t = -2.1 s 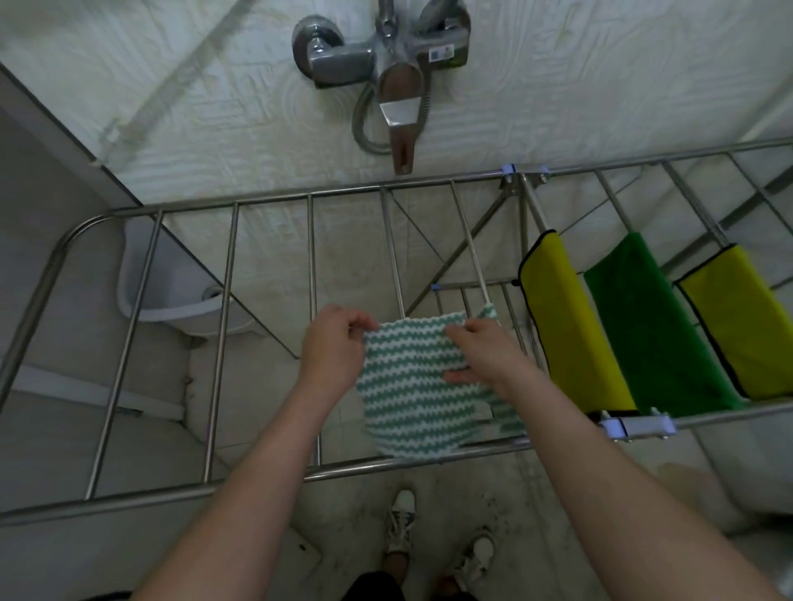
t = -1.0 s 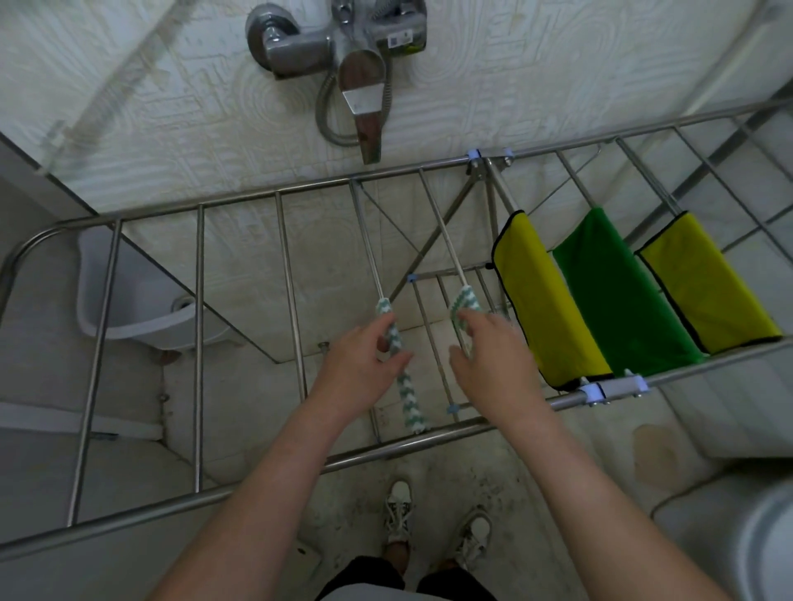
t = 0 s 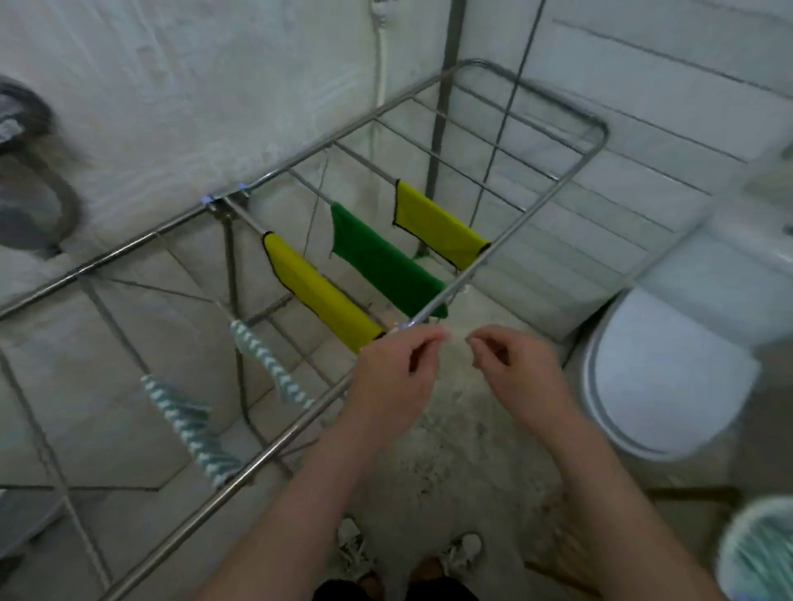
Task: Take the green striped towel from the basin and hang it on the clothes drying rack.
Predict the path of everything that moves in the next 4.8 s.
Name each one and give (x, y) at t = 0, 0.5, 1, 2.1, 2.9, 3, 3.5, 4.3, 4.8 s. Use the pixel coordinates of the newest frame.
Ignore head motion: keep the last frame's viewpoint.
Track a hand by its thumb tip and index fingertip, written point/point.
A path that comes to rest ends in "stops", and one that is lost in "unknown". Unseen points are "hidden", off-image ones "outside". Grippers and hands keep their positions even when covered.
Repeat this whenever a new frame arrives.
green and white striped towel: hidden hidden (780, 598) (792, 578) outside outside (634, 281) (483, 146) (486, 191)
green and white striped towel: hidden hidden hidden outside outside (782, 441) (575, 303) (412, 169) (434, 191)
green and white striped towel: hidden hidden hidden outside outside outside (695, 328) (556, 176) (561, 215)
left hand: (435, 340)/(447, 332) (756, 481)/(778, 490) outside/(741, 598) outside outside outside (647, 248)/(631, 253) (449, 89)/(448, 82) (473, 143)/(464, 145)
right hand: (471, 339)/(464, 347) (790, 487)/(778, 480) outside outside outside outside (691, 239)/(697, 254) (539, 120)/(531, 133) (529, 176)/(545, 189)

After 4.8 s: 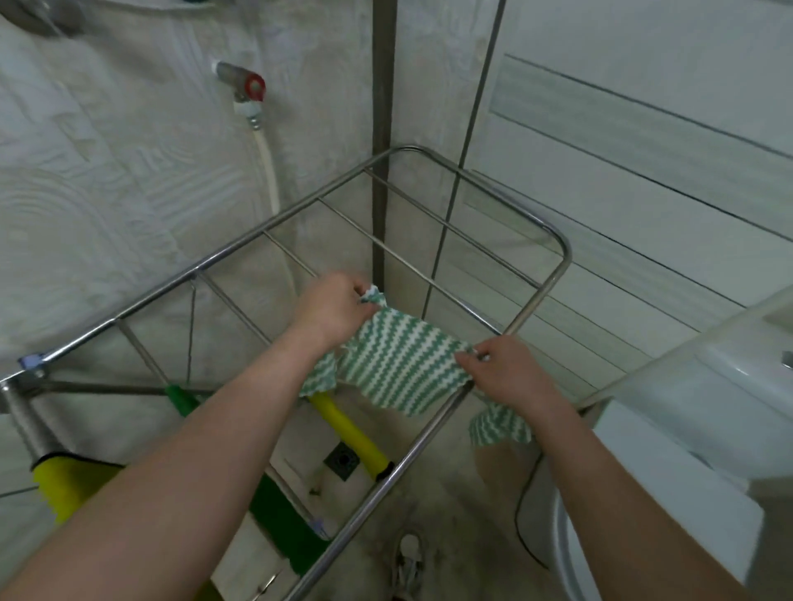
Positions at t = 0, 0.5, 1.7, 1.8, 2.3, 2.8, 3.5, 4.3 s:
green and white striped towel: (403, 359) (405, 371) (399, 367) (396, 357) hidden hidden (427, 331) (427, 331)
green and white striped towel: (318, 375) (341, 360) (303, 366) (343, 380) (272, 405) (121, 384) (181, 373) (174, 377)
green and white striped towel: (499, 425) (502, 389) hidden hidden (342, 406) (212, 395) (238, 346) (224, 358)
left hand: (378, 303)/(367, 302) (400, 298)/(385, 274) (396, 333)/(375, 311) (385, 330)/(376, 309) (256, 334)/(266, 310) outside (99, 374)/(89, 338) (138, 383)/(117, 359)
right hand: (458, 352)/(477, 381) (470, 327)/(485, 335) (439, 381)/(455, 392) (438, 379)/(455, 384) (254, 379)/(237, 353) (124, 317)/(142, 362) (175, 304)/(183, 315) (168, 310)/(187, 318)

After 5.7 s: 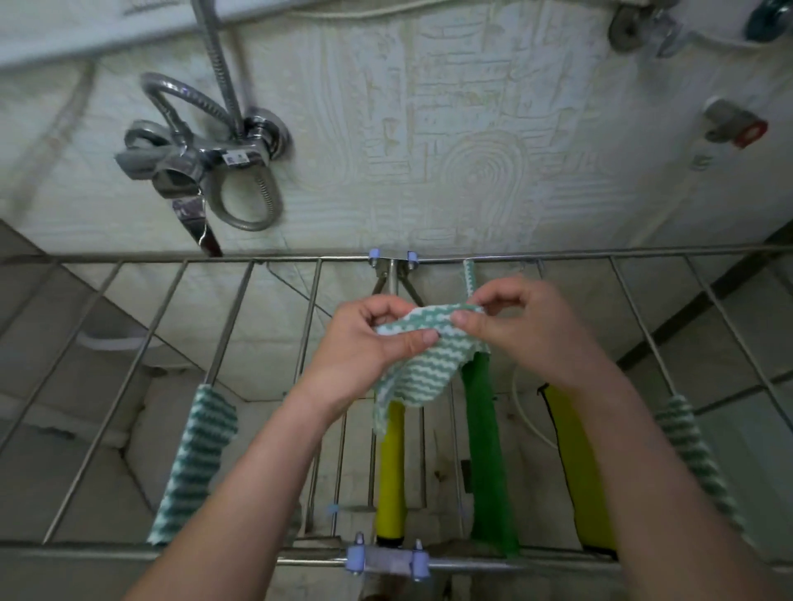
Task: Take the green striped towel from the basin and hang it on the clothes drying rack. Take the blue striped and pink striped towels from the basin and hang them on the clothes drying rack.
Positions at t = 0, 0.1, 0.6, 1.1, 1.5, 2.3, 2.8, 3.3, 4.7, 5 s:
green and white striped towel: (424, 357) (405, 359) (288, 324) (298, 354) (320, 322) (315, 285) (312, 288) (315, 316) stops
left hand: (438, 340)/(428, 324) (407, 341)/(402, 318) (258, 305)/(259, 280) (243, 308)/(261, 303) (279, 304)/(291, 280) (311, 323)/(313, 286) (310, 327)/(309, 297) (414, 489)/(438, 513) outside unknown
right hand: (456, 316)/(463, 315) (432, 322)/(453, 324) (348, 325)/(353, 324) (346, 299)/(346, 301) (354, 285)/(362, 283) (390, 357)/(397, 344) (389, 372)/(396, 356) (466, 551)/(449, 565) outside unknown

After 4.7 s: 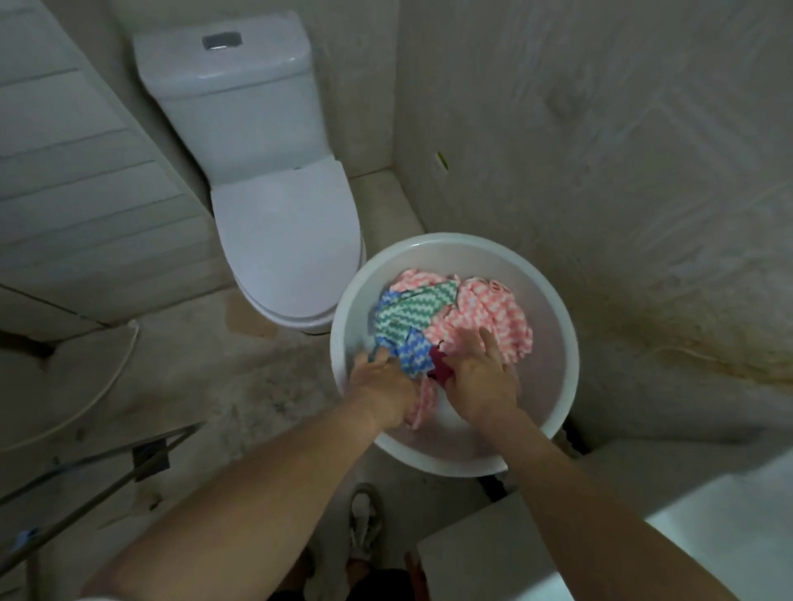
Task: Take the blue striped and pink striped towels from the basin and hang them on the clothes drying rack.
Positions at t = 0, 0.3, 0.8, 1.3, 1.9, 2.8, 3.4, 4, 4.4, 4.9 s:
blue and white striped towel: (413, 352) (418, 356) (360, 376) (221, 364) outside outside outside outside outside outside
pink and white striped towel: (449, 327) (452, 338) (424, 343) (285, 294) outside outside outside outside outside outside
left hand: (397, 395)/(402, 382) (405, 350)/(415, 337) (398, 307)/(401, 291) (203, 266)/(209, 282) outside outside unknown
right hand: (441, 373)/(436, 356) (469, 338)/(461, 334) (432, 321)/(405, 322) (347, 283)/(320, 287) outside outside unknown

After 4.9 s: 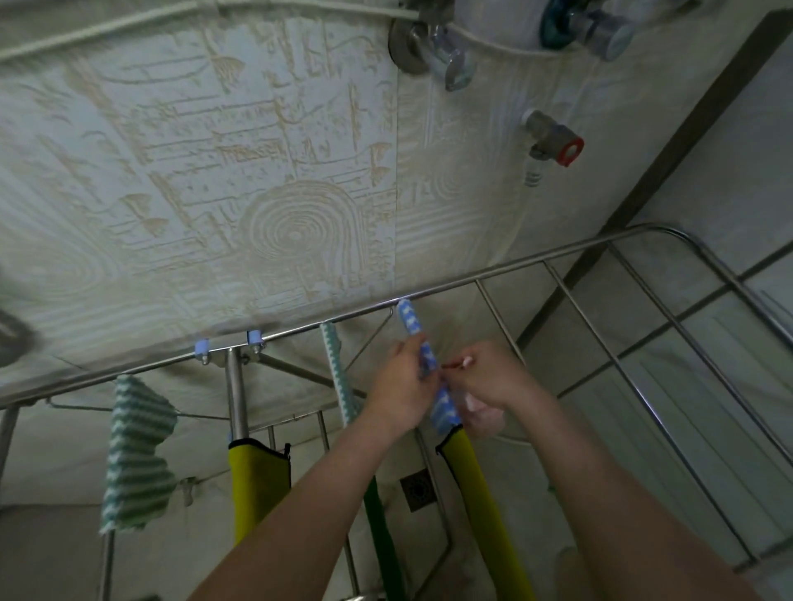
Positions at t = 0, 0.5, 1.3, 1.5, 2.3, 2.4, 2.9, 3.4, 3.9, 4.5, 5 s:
blue and white striped towel: (428, 362) (427, 364) (417, 345) stops
pink and white striped towel: (483, 415) (478, 421) (494, 405) (495, 398) (511, 388) (496, 376) (470, 338) (464, 338) (462, 327) (471, 319) (471, 319)
left hand: (438, 368)/(428, 331) (435, 390)/(413, 321) (501, 447)/(489, 442) (490, 478)/(467, 453) (485, 391)/(520, 385) (482, 380)/(504, 362) (470, 331)/(476, 298) (530, 346)/(506, 306) (539, 369)/(523, 330) (569, 385)/(565, 384) (733, 592)/outside
right hand: (442, 375)/(445, 387) (442, 396)/(448, 406) (516, 372)/(494, 369) (571, 356)/(546, 357) (623, 366)/(595, 365) (595, 358)/(564, 355) (531, 308)/(523, 285) (525, 369)/(537, 383) (535, 381)/(553, 393) (589, 400)/(583, 403) outside

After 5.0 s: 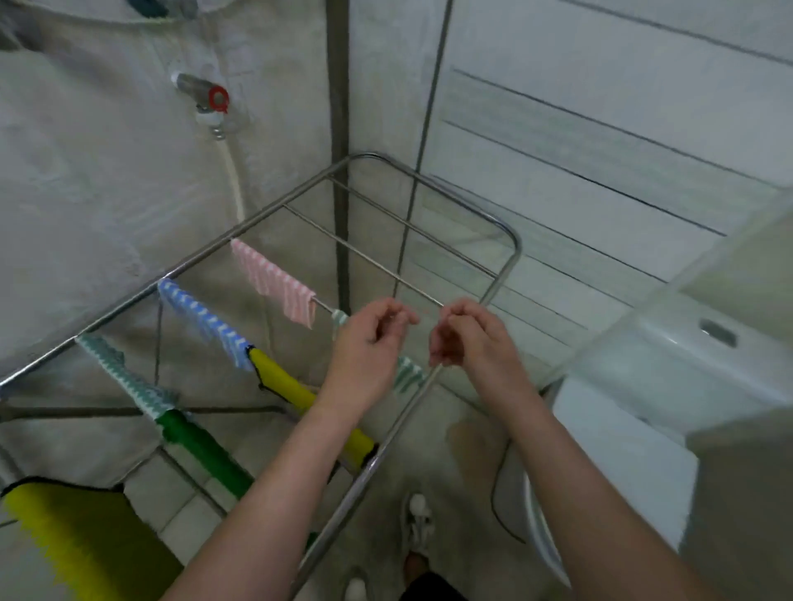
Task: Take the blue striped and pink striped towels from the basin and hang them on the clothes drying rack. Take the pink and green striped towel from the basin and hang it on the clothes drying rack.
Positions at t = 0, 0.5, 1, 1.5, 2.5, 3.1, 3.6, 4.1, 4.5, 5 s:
maroon and dark gray cloth: hidden outside outside outside outside outside hidden outside outside (558, 224)
green and white striped towel: hidden outside outside outside outside outside outside outside (523, 407) (411, 259)
left hand: (404, 318)/(419, 320) (628, 557)/(701, 595) outside outside outside outside outside outside (614, 320)/(629, 319) (440, 187)/(450, 174)
right hand: (447, 321)/(439, 334) (718, 570)/(698, 559) outside outside outside outside outside outside (775, 438)/(767, 443) (579, 207)/(575, 209)

